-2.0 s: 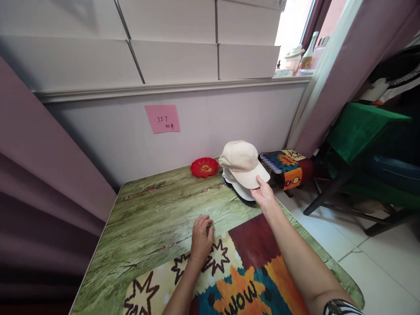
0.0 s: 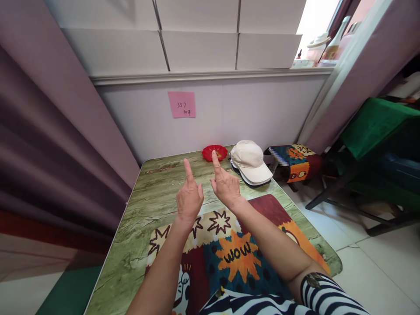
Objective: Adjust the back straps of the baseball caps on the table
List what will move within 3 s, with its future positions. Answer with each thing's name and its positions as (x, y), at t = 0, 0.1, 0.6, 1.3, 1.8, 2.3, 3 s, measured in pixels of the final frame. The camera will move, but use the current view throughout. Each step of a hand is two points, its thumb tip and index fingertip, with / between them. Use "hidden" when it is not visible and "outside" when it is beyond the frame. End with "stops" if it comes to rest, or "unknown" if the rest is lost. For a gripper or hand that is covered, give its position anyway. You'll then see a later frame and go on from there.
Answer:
beige baseball cap: (250, 161) (250, 161) (250, 161) (255, 158) (228, 185) (210, 200) (200, 208)
left hand: (200, 185)/(185, 163) (202, 192)/(192, 173) (203, 227)/(203, 215) (202, 227)/(202, 216) (208, 210)/(211, 205) (208, 206)/(208, 203) (198, 211)/(200, 214)
right hand: (213, 179)/(214, 155) (213, 184)/(216, 163) (242, 156)/(253, 142) (260, 146)/(259, 141) (241, 167)/(243, 172) (219, 218)/(221, 220) (205, 208)/(206, 212)

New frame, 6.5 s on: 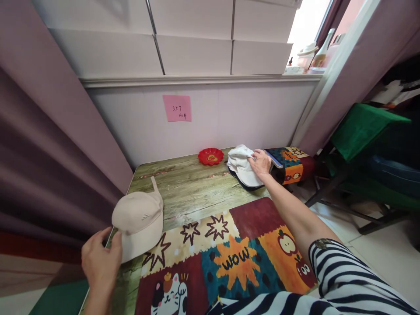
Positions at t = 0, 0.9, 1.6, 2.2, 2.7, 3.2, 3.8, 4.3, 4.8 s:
beige baseball cap: (138, 223) (127, 240) stops
white cap with small dark emblem: (243, 164) (212, 203) (214, 242) (209, 250) (203, 246) (202, 241) (204, 244) (201, 247) (190, 234)
left hand: (119, 231)/(112, 227) (201, 190)/(203, 182) (200, 211)/(203, 214) (197, 216)/(196, 222) (194, 207)/(194, 210) (187, 201)/(194, 201) (194, 208)/(193, 202) (188, 208)/(184, 206) (167, 196)/(162, 198)
right hand: (250, 158)/(251, 158) (220, 236)/(225, 225) (217, 197)/(216, 205) (214, 209)/(217, 214) (210, 206)/(214, 212) (212, 203)/(216, 209) (210, 205)/(212, 211) (211, 208)/(216, 214) (217, 267)/(206, 247)

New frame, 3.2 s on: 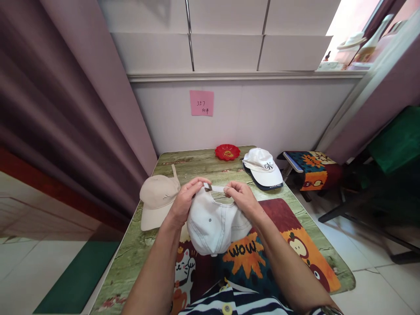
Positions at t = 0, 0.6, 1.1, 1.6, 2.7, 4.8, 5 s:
white cap with small dark emblem: (213, 220) (215, 224) (211, 227) (203, 214) (179, 167) (160, 196) (160, 196)
white cap with CK logo: (262, 167) (262, 167) (262, 167) (262, 167) (262, 167) (259, 162) (261, 159)
left hand: (204, 184)/(210, 186) (209, 192)/(208, 186) (204, 191)/(200, 189) (187, 177)/(182, 179) (161, 191)/(161, 187) (150, 226)/(126, 233) (158, 221)/(148, 219)
right hand: (225, 190)/(228, 196) (223, 192)/(224, 197) (224, 195)/(227, 202) (225, 245)/(216, 228) (227, 203)/(221, 204) (259, 163)/(262, 160) (265, 158)/(265, 159)

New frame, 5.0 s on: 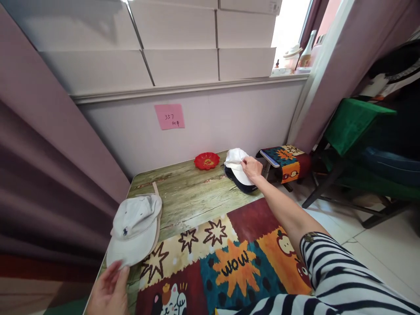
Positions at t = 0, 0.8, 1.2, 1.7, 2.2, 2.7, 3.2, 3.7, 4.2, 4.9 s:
white cap with CK logo: (239, 164) (225, 197) (227, 218) (216, 221) (214, 228) (214, 230) (215, 224) (201, 230) (164, 204) (132, 230)
left hand: (133, 265)/(120, 265) (205, 194)/(206, 190) (216, 221)/(219, 218) (216, 233)/(219, 228) (210, 243)/(209, 239) (195, 240)/(195, 239) (185, 237)/(191, 217) (167, 239)/(178, 230) (133, 241)/(135, 226) (114, 259)/(83, 263)
right hand: (243, 162)/(243, 164) (213, 220)/(213, 210) (223, 276)/(218, 276) (222, 223)/(224, 230) (217, 232)/(216, 238) (232, 212)/(230, 218) (242, 218)/(238, 203) unknown

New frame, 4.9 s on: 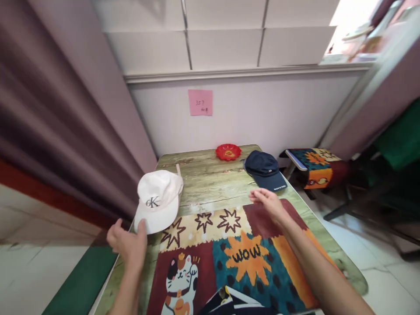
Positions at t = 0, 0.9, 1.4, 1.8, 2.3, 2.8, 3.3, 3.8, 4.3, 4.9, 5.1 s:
navy baseball cap: (264, 170) (267, 160) (241, 196) (228, 204) (220, 216) (220, 219) (218, 217) (218, 219) (219, 202) (163, 197) (161, 196)
left hand: (146, 218)/(124, 215) (195, 228)/(191, 217) (213, 184)/(223, 190) (220, 209)/(217, 206) (222, 231)/(221, 230) (223, 230)/(223, 229) (207, 221)/(205, 225) (194, 226)/(203, 207) (198, 204)/(199, 195) (170, 199)/(144, 189) (179, 201)/(164, 186)
right hand: (255, 191)/(252, 193) (280, 150)/(278, 152) (253, 179)/(258, 183) (249, 219)/(247, 217) (229, 218)/(228, 223) (231, 223)/(230, 230) (264, 197)/(250, 190) (244, 223)/(239, 219) (243, 216)/(242, 205) (239, 217)/(238, 210) (239, 218)/(237, 211)

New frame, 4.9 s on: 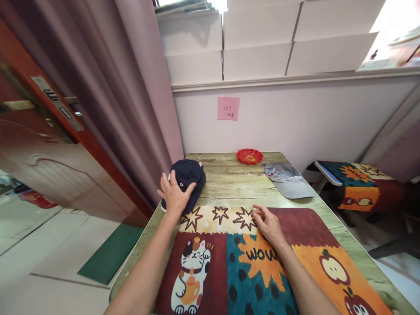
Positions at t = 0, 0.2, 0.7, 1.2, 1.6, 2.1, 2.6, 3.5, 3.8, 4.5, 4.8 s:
gray baseball cap: (287, 179) (287, 179) (287, 179) (287, 179) (288, 176) (263, 194) (250, 192) (249, 207) (248, 197) (249, 202) (250, 203)
left hand: (192, 182)/(173, 170) (199, 187)/(188, 171) (197, 182)/(189, 172) (199, 180)/(191, 171) (200, 179)/(190, 169) (230, 181)/(245, 189) (243, 180)/(241, 175) (250, 200)/(248, 201) (246, 187)/(241, 187) (250, 189)/(242, 189) (252, 189)/(244, 192)
right hand: (254, 213)/(253, 207) (254, 213)/(252, 208) (254, 210)/(252, 206) (309, 189)/(315, 192) (302, 182)/(299, 185) (284, 212)/(289, 215) (256, 189)/(255, 187) (257, 195)/(257, 199) (252, 179)/(251, 182) (250, 189)/(246, 185) (250, 190)/(246, 186)

